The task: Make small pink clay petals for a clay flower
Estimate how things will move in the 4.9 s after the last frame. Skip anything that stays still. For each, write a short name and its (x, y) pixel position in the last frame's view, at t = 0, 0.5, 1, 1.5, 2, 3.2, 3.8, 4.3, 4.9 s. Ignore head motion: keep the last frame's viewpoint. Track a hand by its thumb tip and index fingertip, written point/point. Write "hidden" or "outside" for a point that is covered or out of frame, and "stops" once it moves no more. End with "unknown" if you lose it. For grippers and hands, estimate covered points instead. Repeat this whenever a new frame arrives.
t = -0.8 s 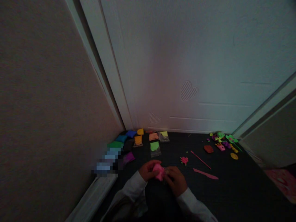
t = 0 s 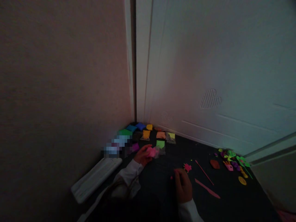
clear bag of pink clay: (152, 152) (152, 153) (152, 151) (152, 152) (154, 152) (160, 164) (159, 161) (160, 164) (160, 161)
left hand: (150, 152)/(151, 146) (151, 151)/(150, 147) (150, 151)/(150, 146) (150, 151)/(150, 146) (152, 151)/(151, 147) (161, 169)/(162, 162) (158, 162)/(158, 157) (159, 166)/(160, 160) (160, 163)/(159, 159)
right hand: (178, 175)/(175, 172) (172, 182)/(172, 178) (177, 177)/(176, 183) (176, 178)/(174, 174) (167, 169)/(166, 169) (170, 166)/(167, 166) (172, 164)/(170, 162) stops

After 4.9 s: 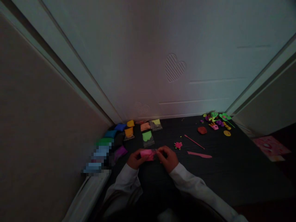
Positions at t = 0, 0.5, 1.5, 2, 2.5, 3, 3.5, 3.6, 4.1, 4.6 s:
clear bag of pink clay: (148, 154) (150, 155) (150, 154) (149, 155) (148, 153) (149, 158) (149, 156) (148, 154) (135, 146) (135, 143)
left hand: (148, 156)/(148, 152) (149, 158)/(149, 152) (149, 158)/(149, 152) (148, 157)/(148, 151) (147, 155)/(146, 150) (149, 157)/(152, 157) (149, 157)/(151, 157) (145, 153)/(147, 154) (136, 151)/(135, 148) (150, 154)/(151, 149)
right hand: (159, 153)/(157, 153) (160, 154)/(159, 152) (158, 155)/(158, 153) (159, 156)/(156, 151) (159, 156)/(157, 151) (158, 158)/(155, 158) (154, 160)/(152, 159) (156, 158)/(153, 154) (162, 164)/(161, 164) (167, 154)/(165, 152)

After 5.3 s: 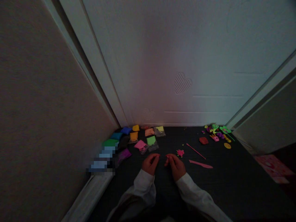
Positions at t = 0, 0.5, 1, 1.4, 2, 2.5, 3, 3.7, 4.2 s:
small pink clay piece: hidden hidden hidden hidden hidden hidden hidden (157, 156) (152, 172)
left hand: (159, 157)/(159, 155) (158, 157)/(160, 156) (159, 157)/(160, 156) (159, 157)/(160, 156) (159, 157)/(160, 156) (159, 157)/(160, 157) (159, 157)/(161, 156) (157, 158)/(158, 156) (152, 176)/(153, 168)
right hand: (171, 158)/(167, 157) (170, 158)/(166, 155) (170, 160)/(169, 165) (167, 162)/(166, 160) (167, 161)/(166, 158) (165, 163)/(166, 162) (167, 161)/(166, 162) (168, 160)/(166, 158) (168, 160)/(165, 159)

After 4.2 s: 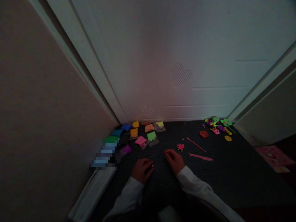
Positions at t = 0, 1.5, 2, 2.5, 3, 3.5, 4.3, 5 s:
small pink clay piece: (153, 166) (156, 153) (154, 151) stops
left hand: (153, 169)/(154, 162) (155, 151)/(154, 146) (154, 149)/(154, 148) (152, 148)/(151, 151) (155, 149)/(154, 147) (154, 149)/(154, 146) (153, 149)/(153, 146) (151, 149)/(151, 151)

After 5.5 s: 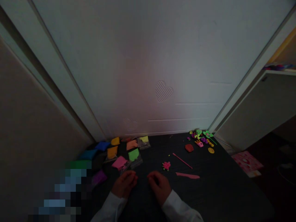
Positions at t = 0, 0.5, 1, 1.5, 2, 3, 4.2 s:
small pink clay piece: (149, 176) (148, 178) (152, 178) (152, 178) (153, 179) (149, 183) hidden
small pink clay piece: (135, 176) (133, 176) (129, 180) (138, 178) (140, 185) (143, 180) hidden
left hand: (135, 175)/(134, 173) (135, 176)/(134, 173) (128, 171)/(129, 181) (139, 176)/(140, 172) (141, 176)/(143, 181) (145, 184)/(145, 175) (135, 171)/(137, 171)
right hand: (152, 179)/(148, 178) (151, 178)/(148, 178) (154, 179)/(150, 177) (153, 181)/(151, 178) (153, 183)/(152, 177) (153, 187)/(149, 184) (143, 206)/(143, 199)

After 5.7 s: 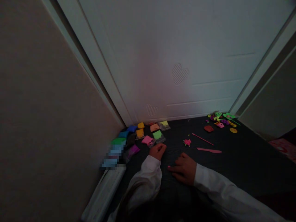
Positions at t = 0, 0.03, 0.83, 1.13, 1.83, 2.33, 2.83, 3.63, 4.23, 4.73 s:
small pink clay piece: (169, 166) (169, 166) (170, 162) hidden hidden hidden (167, 163) (176, 166) stops
pink clay flower: (187, 142) (187, 142) (187, 142) (187, 142) (187, 142) (187, 142) (187, 142) (187, 142) (187, 142) (179, 141)
left hand: (166, 146)/(167, 148) (166, 146)/(167, 148) (166, 146)/(166, 148) (165, 145)/(166, 147) (165, 146)/(166, 147) (166, 146)/(166, 147) (163, 144)/(165, 145) (166, 154)/(166, 150) (172, 161)/(173, 160) (170, 153)/(172, 150)
right hand: (175, 173)/(169, 167) (175, 172)/(169, 166) (175, 172)/(169, 162) (176, 174)/(169, 163) (175, 180)/(168, 165) (174, 178)/(168, 162) (173, 176)/(168, 160) (179, 158)/(176, 152) (194, 151)/(190, 148) (179, 143)/(177, 137)

